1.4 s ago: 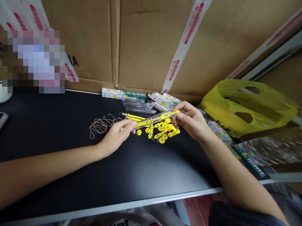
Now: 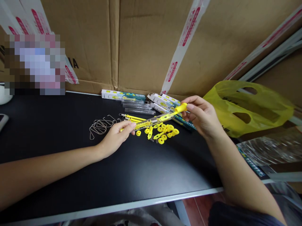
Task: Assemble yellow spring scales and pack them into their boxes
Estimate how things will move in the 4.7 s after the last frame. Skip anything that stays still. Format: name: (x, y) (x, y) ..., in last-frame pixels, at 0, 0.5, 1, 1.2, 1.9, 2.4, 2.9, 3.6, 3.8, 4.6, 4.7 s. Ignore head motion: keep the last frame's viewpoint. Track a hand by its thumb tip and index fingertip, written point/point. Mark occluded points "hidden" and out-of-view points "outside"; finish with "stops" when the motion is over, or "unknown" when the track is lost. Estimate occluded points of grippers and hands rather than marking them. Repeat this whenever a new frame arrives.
yellow ring end cap: (181, 109) (182, 109) (180, 110) (179, 111) (178, 114) (177, 116) (176, 116) (177, 114) (177, 114) (179, 118) (179, 119)
right hand: (184, 105)/(184, 104) (186, 106)/(185, 105) (184, 108)/(183, 107) (183, 109)/(182, 108) (180, 110)/(176, 109) (177, 109)/(174, 112) (177, 114)/(176, 112) (179, 112)/(179, 113) (179, 111)/(180, 116) (180, 109)/(180, 125) (179, 109)/(181, 126)

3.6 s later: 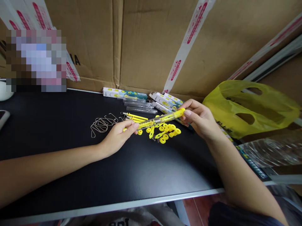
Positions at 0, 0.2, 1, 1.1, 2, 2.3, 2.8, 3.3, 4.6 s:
yellow ring end cap: (180, 113) (181, 114) (182, 117) (182, 118) (176, 113) (174, 115) stops
small yellow adjusting nut: (148, 130) (148, 130) (148, 130) (148, 130) (148, 130) (148, 130) (148, 130) (148, 130) (180, 115)
left hand: (138, 124)/(136, 134) (138, 124)/(136, 135) (140, 126)/(137, 136) (140, 127)/(137, 136) (138, 122)/(136, 134) (140, 125)/(142, 126) (140, 122)/(138, 126) stops
right hand: (183, 111)/(182, 112) (183, 110)/(183, 115) (184, 108)/(183, 124) (183, 108)/(184, 126) (181, 110)/(178, 111) (177, 111)/(177, 113) (182, 110)/(175, 112) (151, 131)/(152, 128) (179, 117)/(179, 114)

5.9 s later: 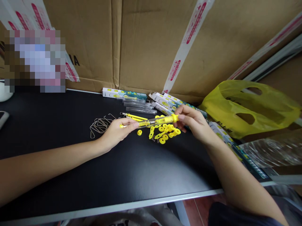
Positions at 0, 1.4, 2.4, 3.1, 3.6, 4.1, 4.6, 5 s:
right hand: (176, 116)/(178, 120) (179, 112)/(175, 116) (176, 114)/(176, 119) (177, 114)/(176, 118) (175, 114)/(177, 130) (177, 115)/(177, 119) (177, 114)/(177, 129) (184, 111)/(177, 131)

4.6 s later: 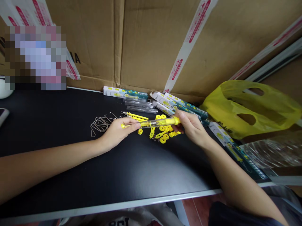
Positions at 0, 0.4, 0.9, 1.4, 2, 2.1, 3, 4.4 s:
clear and yellow spring scale body: (150, 124) (150, 124) (149, 123) (149, 122) (150, 123) (150, 123) (150, 124) (149, 114)
left hand: (141, 125)/(141, 127) (142, 125)/(141, 129) (141, 123)/(141, 127) (141, 123)/(141, 126) (141, 130)/(142, 122) (142, 130)/(142, 123) (141, 130)/(143, 123) (130, 114)/(130, 104)
right hand: (178, 114)/(178, 129) (186, 111)/(178, 130) (178, 115)/(178, 122) (176, 120)/(172, 113) (176, 122)/(174, 115) (176, 122)/(173, 115) (175, 124)/(173, 115) (173, 121)/(174, 113)

